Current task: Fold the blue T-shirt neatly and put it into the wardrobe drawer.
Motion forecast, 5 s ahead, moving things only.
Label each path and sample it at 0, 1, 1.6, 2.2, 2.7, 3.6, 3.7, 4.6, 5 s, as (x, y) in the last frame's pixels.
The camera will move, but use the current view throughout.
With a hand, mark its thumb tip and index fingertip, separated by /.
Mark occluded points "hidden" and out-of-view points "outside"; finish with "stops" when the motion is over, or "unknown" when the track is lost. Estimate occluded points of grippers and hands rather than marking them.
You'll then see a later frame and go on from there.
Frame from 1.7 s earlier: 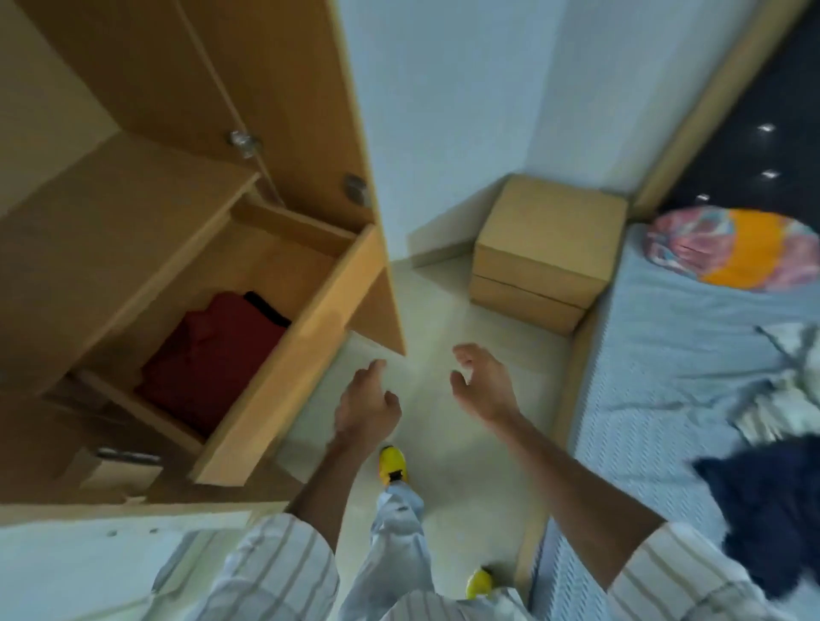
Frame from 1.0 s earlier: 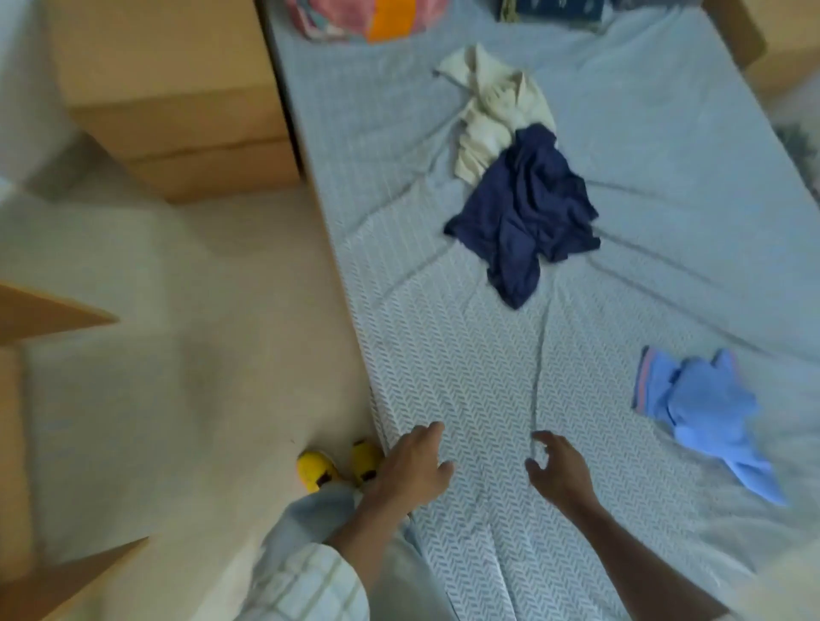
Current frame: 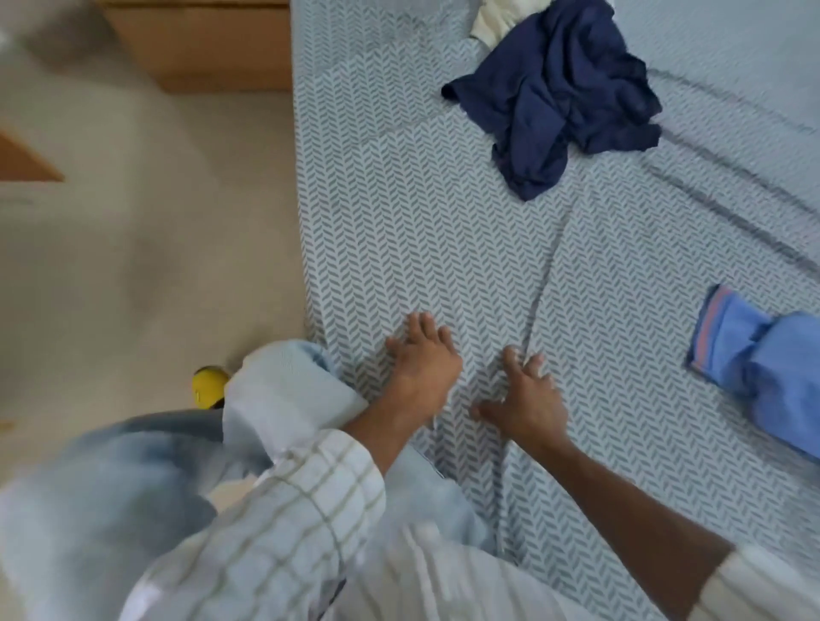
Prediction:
light blue polo T-shirt: (782, 374) outside (663, 401) (529, 321) (514, 277) (548, 282) (537, 245) (557, 240) (637, 269)
left hand: (430, 391)/(440, 322) (537, 426)/(546, 375) (549, 386)/(543, 400) (501, 285)/(496, 258) (506, 85)/(527, 106) (570, 38)/(592, 65) outside/(612, 4) (510, 26)/(506, 38) (527, 203)/(548, 156)
right hand: (474, 408)/(511, 346) (746, 396)/(746, 376) (565, 381)/(565, 373) (597, 255)/(587, 257) (511, 240)/(522, 163) (543, 242)/(542, 187) (545, 219)/(574, 228) (684, 175)/(699, 195) outside/(769, 6)

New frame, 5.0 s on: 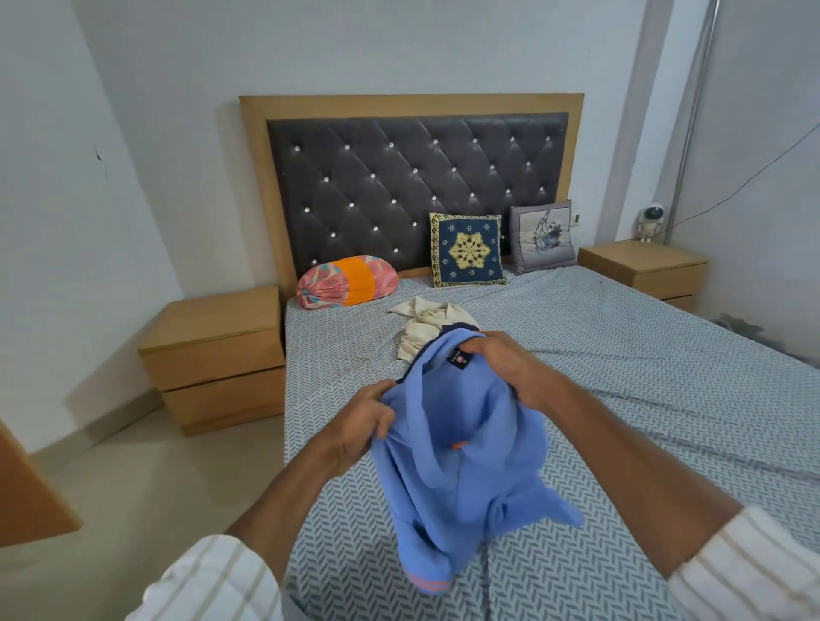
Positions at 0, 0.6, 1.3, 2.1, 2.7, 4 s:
light blue polo T-shirt: (461, 461) (439, 469) (395, 476) (456, 410) (484, 375) (488, 431)
left hand: (386, 441)/(400, 418) (375, 365)/(376, 385) (347, 329)/(360, 341) (389, 330)/(376, 325) (388, 250)/(378, 256) (381, 334)/(380, 339)
right hand: (461, 344)/(449, 354) (499, 453)/(478, 393) (417, 444)/(417, 448) (532, 297)/(565, 306) (641, 193)/(638, 205) (615, 346)/(624, 350)

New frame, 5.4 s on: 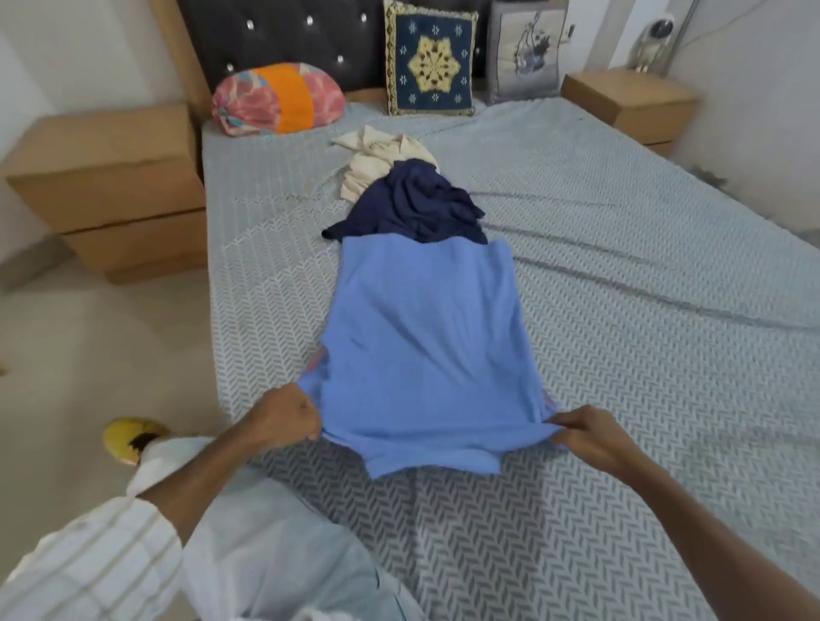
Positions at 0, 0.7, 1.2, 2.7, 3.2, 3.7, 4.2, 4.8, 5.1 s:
light blue polo T-shirt: (429, 352) (426, 387) (426, 390) (426, 387) (436, 374) (447, 357) (432, 396) (433, 385) (414, 389)
left hand: (317, 435)/(310, 442) (389, 529)/(397, 507) (396, 524)/(404, 525) (514, 526)/(505, 524) (562, 394)/(551, 389) (576, 382)/(578, 377) (403, 400)/(397, 377) (291, 405)/(290, 406) (249, 404)/(258, 405)
right hand: (552, 443)/(544, 444) (469, 525)/(464, 509) (468, 561)/(472, 544) (626, 438)/(627, 444) (622, 451)/(624, 456) (623, 457)/(628, 451) (603, 448)/(603, 439) (292, 434)/(311, 423) (281, 480)/(291, 473)

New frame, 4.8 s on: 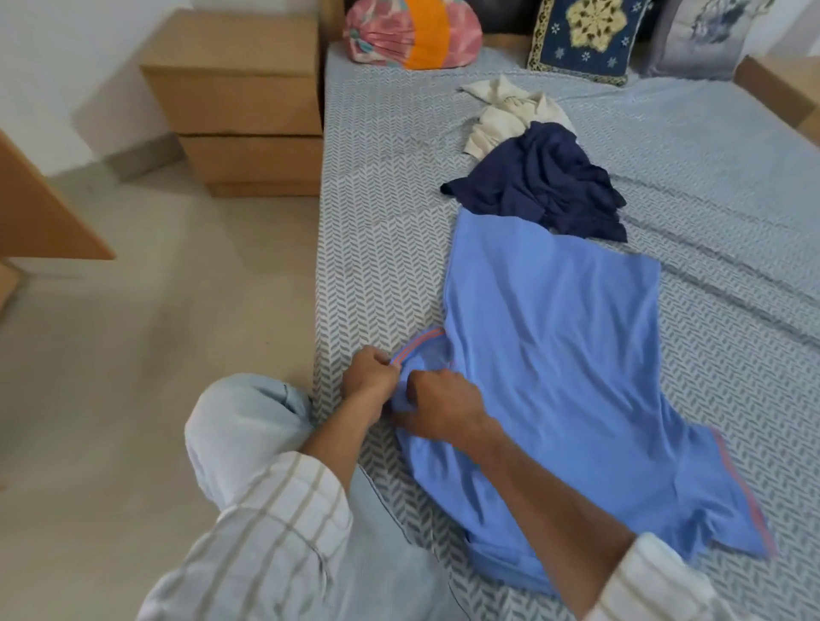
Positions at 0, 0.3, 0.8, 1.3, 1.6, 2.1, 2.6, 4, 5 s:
light blue polo T-shirt: (564, 391) (543, 390) (552, 397) (504, 411) (525, 347) (521, 388) (510, 373) (552, 380) (569, 377)
left hand: (393, 367)/(391, 367) (354, 355)/(359, 358) (372, 383)/(359, 382) (369, 371)/(358, 383) (358, 371)/(339, 380) (422, 334)/(418, 332) (419, 323)/(409, 332) (672, 280)/(657, 265) (676, 259)/(674, 256)
right hand: (397, 400)/(414, 393) (380, 447)/(388, 441) (393, 371)/(391, 359) (407, 333)/(389, 332) (402, 324)/(386, 328) (458, 258)/(456, 258) (464, 206)/(468, 210) (683, 333)/(685, 326) (657, 333)/(667, 346)

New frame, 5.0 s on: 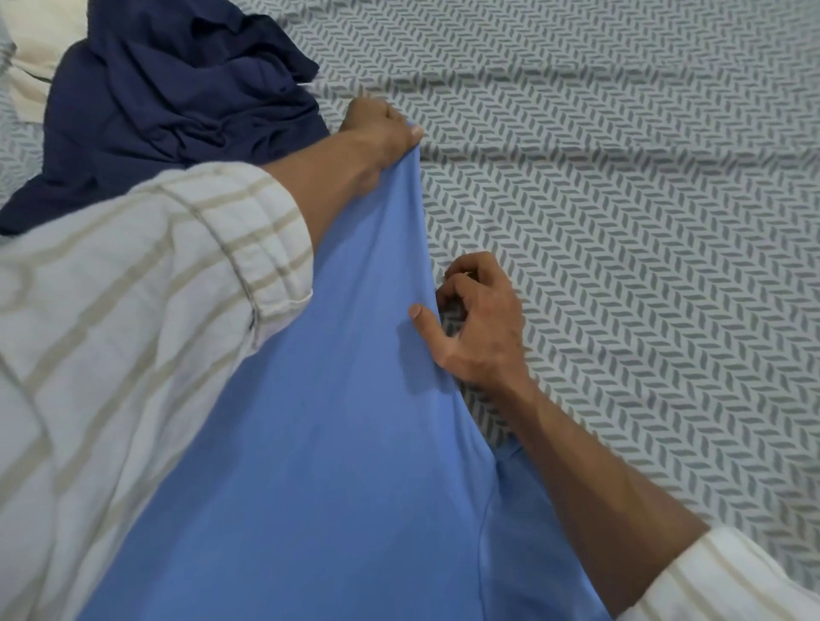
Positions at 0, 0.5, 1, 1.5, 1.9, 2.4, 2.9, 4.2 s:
light blue polo T-shirt: (320, 461) (318, 466) (239, 550) (227, 591) (284, 504) outside outside outside
left hand: (415, 130)/(405, 130) (412, 211)/(382, 156) outside outside outside outside outside outside
right hand: (417, 305)/(446, 309) (460, 308)/(461, 289) (516, 445)/(549, 460) (587, 570)/(610, 592) (597, 584)/(636, 522) outside outside outside

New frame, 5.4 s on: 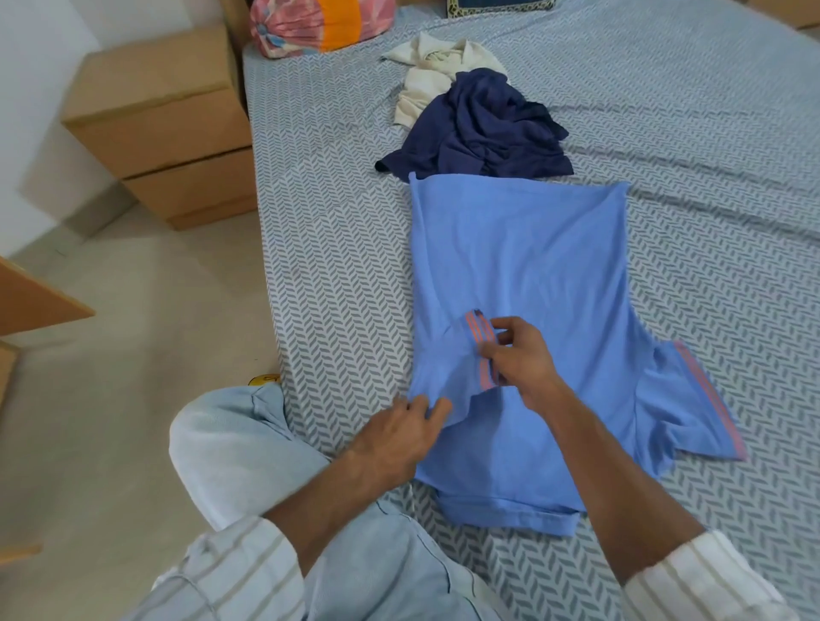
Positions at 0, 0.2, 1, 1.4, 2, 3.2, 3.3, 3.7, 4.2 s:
light blue polo T-shirt: (545, 339) (539, 327) (551, 321) (506, 345) (531, 325) (544, 326) (539, 335) (538, 350) (539, 350)
left hand: (390, 457)/(429, 416) (401, 475)/(452, 429) (474, 357)/(470, 341) (478, 347)/(466, 309) (481, 331)/(475, 299) (435, 461)/(409, 460) (437, 472)/(402, 470) (402, 478)/(389, 470) (405, 496)/(390, 486)
right hand: (482, 346)/(485, 330) (525, 363)/(529, 343) (437, 273)/(450, 263) (416, 206)/(421, 205) (485, 191)/(490, 201) (502, 359)/(524, 337) (499, 383)/(533, 342) (529, 383)/(556, 357) (529, 391)/(551, 359)

